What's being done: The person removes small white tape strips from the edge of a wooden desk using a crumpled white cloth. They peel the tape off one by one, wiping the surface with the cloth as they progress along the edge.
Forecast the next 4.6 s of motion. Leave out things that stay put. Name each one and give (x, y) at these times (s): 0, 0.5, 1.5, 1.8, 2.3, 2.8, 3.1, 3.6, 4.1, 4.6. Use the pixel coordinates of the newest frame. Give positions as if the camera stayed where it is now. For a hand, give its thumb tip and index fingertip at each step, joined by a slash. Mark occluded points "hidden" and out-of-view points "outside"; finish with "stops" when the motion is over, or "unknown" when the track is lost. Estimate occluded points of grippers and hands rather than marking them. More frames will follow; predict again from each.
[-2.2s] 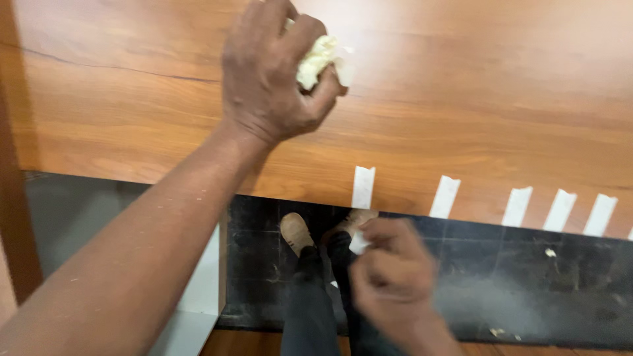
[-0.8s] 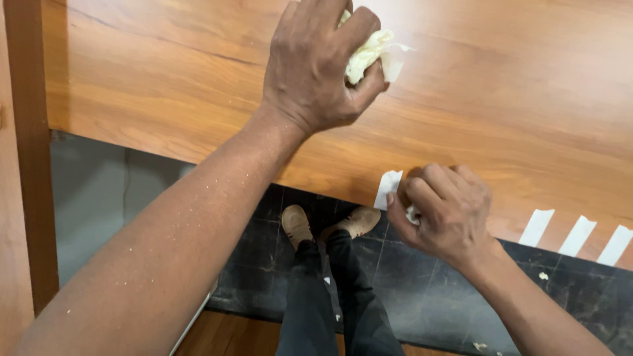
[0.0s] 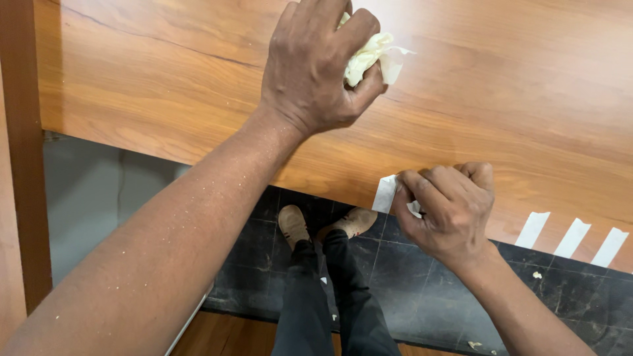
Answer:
crumpled off-white wad: (370, 58) (370, 58) (372, 60) (371, 65) (362, 78) outside (395, 339) (389, 342) (398, 326) (430, 287)
small white tape scrap: (415, 209) (415, 215) (387, 268) hidden hidden hidden hidden hidden hidden hidden
white tape strip: (385, 194) (384, 195) (375, 226) (355, 221) (332, 248) hidden hidden hidden hidden hidden
white tape strip: (462, 213) (462, 213) (462, 213) (462, 213) (462, 213) (462, 213) (462, 213) (462, 213) (474, 227) (461, 218)
left hand: (369, 60)/(363, 38) (370, 62)/(363, 38) (370, 63)/(366, 40) (372, 70)/(364, 49) (379, 95)/(362, 64) outside/(432, 342) (437, 318)/(456, 278) (447, 235)/(491, 218) (467, 221)/(490, 215) (473, 208)/(475, 187)
right hand: (402, 184)/(406, 184) (396, 193)/(394, 182) (359, 247)/(378, 250) (344, 216)/(364, 223) (344, 243)/(341, 256) (439, 338)/(430, 295) (434, 334)/(420, 301) (448, 350)/(417, 296) (457, 326)/(420, 275) (491, 289)/(458, 242)

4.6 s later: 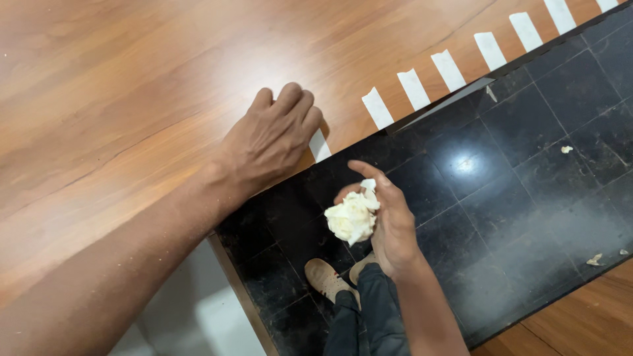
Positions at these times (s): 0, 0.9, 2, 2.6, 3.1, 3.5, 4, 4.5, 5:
crumpled off-white wad: (352, 217) (329, 199) (333, 192) (384, 228) (420, 157) (411, 152) (371, 154) (406, 203) (444, 153)
white tape strip: (377, 108) (377, 108) (377, 108) (377, 108) (383, 109) (399, 130) hidden hidden hidden
left hand: (308, 130)/(298, 116) (309, 133)/(312, 128) (396, 129)/(378, 84) (399, 126)/(374, 100) (374, 90)/(374, 85) (406, 142)/(398, 131) (435, 107)/(412, 72) (437, 106)/(410, 80) (426, 96)/(412, 72)
right hand: (383, 174)/(349, 165) (350, 155)/(323, 171) (333, 157)/(334, 149) (382, 196)/(369, 214) (423, 117)/(401, 139) (399, 114)/(387, 143) (377, 131)/(367, 124) (403, 186)/(395, 166) (455, 112)/(424, 138)

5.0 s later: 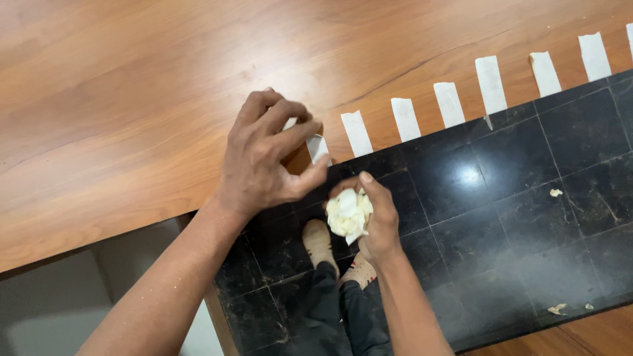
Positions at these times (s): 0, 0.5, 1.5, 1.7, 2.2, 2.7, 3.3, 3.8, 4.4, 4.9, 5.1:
crumpled off-white wad: (349, 214) (338, 199) (342, 204) (342, 205) (356, 218) (378, 194) (385, 195) (357, 228) (334, 255) (395, 216) (401, 209)
white tape strip: (356, 133) (356, 133) (356, 133) (356, 133) (358, 140) (362, 141) (362, 169) hidden hidden hidden hidden
white tape strip: (405, 119) (405, 119) (405, 119) (405, 119) (405, 119) (405, 119) (405, 119) (405, 119) (405, 119) (405, 120) (412, 129)
left hand: (325, 159)/(314, 131) (303, 140)/(312, 124) (370, 161)/(361, 108) (371, 158)/(355, 115) (372, 161)/(345, 126) (347, 123)/(353, 109) (397, 224)/(386, 214) (413, 153)/(412, 104) (423, 146)/(407, 115) (413, 137)/(407, 97) (406, 116)/(411, 110)
right hand: (368, 174)/(336, 193) (360, 160)/(334, 175) (353, 154)/(346, 149) (354, 181)/(354, 169) (383, 181)/(351, 190) (411, 152)/(375, 158) (366, 172)/(359, 173) (365, 149)/(352, 143) (343, 237)/(343, 215) (427, 190)/(389, 190) (437, 177)/(404, 171)

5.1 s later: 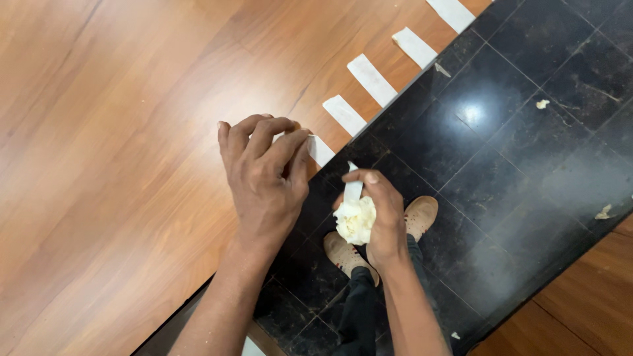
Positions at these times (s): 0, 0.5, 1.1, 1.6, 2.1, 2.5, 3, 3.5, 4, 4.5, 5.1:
crumpled off-white wad: (355, 220) (353, 200) (350, 192) (299, 237) (393, 207) (398, 159) (377, 162) (412, 156) (418, 179) (428, 157) (427, 124)
white tape strip: (344, 115) (344, 115) (344, 115) (344, 115) (347, 114) (354, 117) (368, 140) hidden hidden hidden hidden
left hand: (306, 142)/(306, 136) (304, 150)/(305, 141) (375, 187)/(358, 175) (364, 133)/(339, 96) (338, 109)/(329, 86) (343, 113)/(333, 104) (408, 143)/(401, 112) (360, 55)/(340, 40) (406, 88)/(361, 45) (395, 83)/(354, 69) (367, 57)/(364, 42)
right hand: (371, 176)/(344, 181) (350, 180)/(350, 146) (332, 156)/(340, 150) (303, 205)/(295, 190) (410, 163)/(378, 194) (394, 109)/(374, 151) (359, 150)/(356, 147) (401, 132)/(396, 136) (415, 157)/(402, 159) (439, 112)/(411, 146) (430, 77)/(405, 118)

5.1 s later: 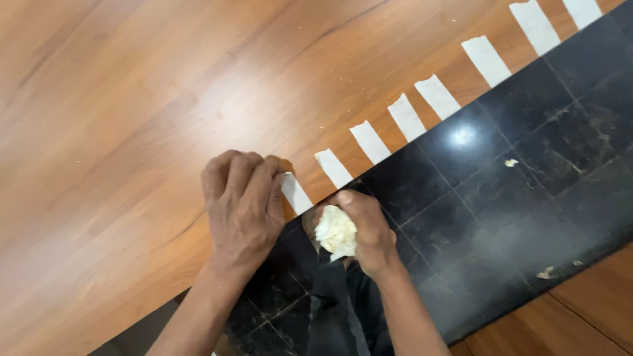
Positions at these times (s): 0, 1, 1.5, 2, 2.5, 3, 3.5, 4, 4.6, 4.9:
crumpled off-white wad: (336, 232) (352, 237) (357, 239) (363, 235) (380, 244) (376, 224) (362, 196) (363, 219) (371, 247) (380, 214)
white tape strip: (333, 168) (333, 168) (333, 168) (335, 167) (347, 180) (357, 193) hidden hidden hidden hidden
left hand: (283, 172)/(279, 162) (313, 178)/(297, 146) (311, 159)/(311, 154) (313, 174)/(313, 162) (321, 150)/(313, 150) (363, 217)/(343, 205) (345, 176)/(328, 178) (369, 151)/(344, 129) (362, 152)/(338, 132) (381, 165)/(349, 139)
right hand: (345, 192)/(323, 218) (322, 195)/(329, 187) (359, 203)/(347, 200) (366, 198)/(354, 217) (403, 190)/(362, 217) (353, 175)/(347, 199) (343, 176)/(338, 178) (368, 200)/(357, 194) (372, 226)/(361, 231) (387, 191)/(371, 183)

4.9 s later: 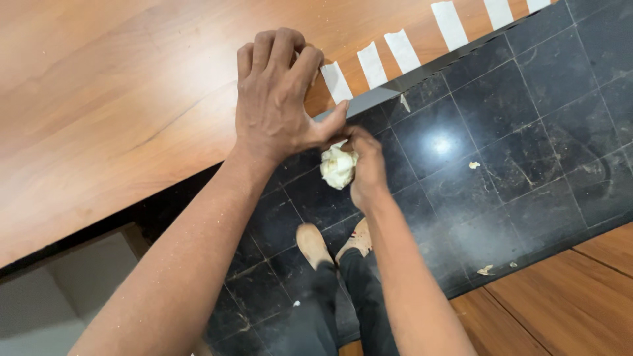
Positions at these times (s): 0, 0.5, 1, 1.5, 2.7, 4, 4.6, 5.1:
crumpled off-white wad: (338, 166) (351, 176) (342, 165) (346, 153) (349, 143) (332, 145) (377, 199) (423, 77)
left hand: (341, 105)/(314, 69) (342, 111)/(319, 65) (339, 114)/(335, 65) (340, 111)/(330, 72) (329, 76)/(325, 71) (319, 33)/(302, 47) (314, 20)/(298, 35) (303, 26)/(286, 42)
right hand: (348, 146)/(335, 136) (385, 137)/(357, 158) (359, 115)/(346, 140) (369, 97)/(349, 123) (347, 82)/(344, 116) (346, 99)/(330, 105) (380, 158)/(363, 174) (378, 99)/(390, 29)

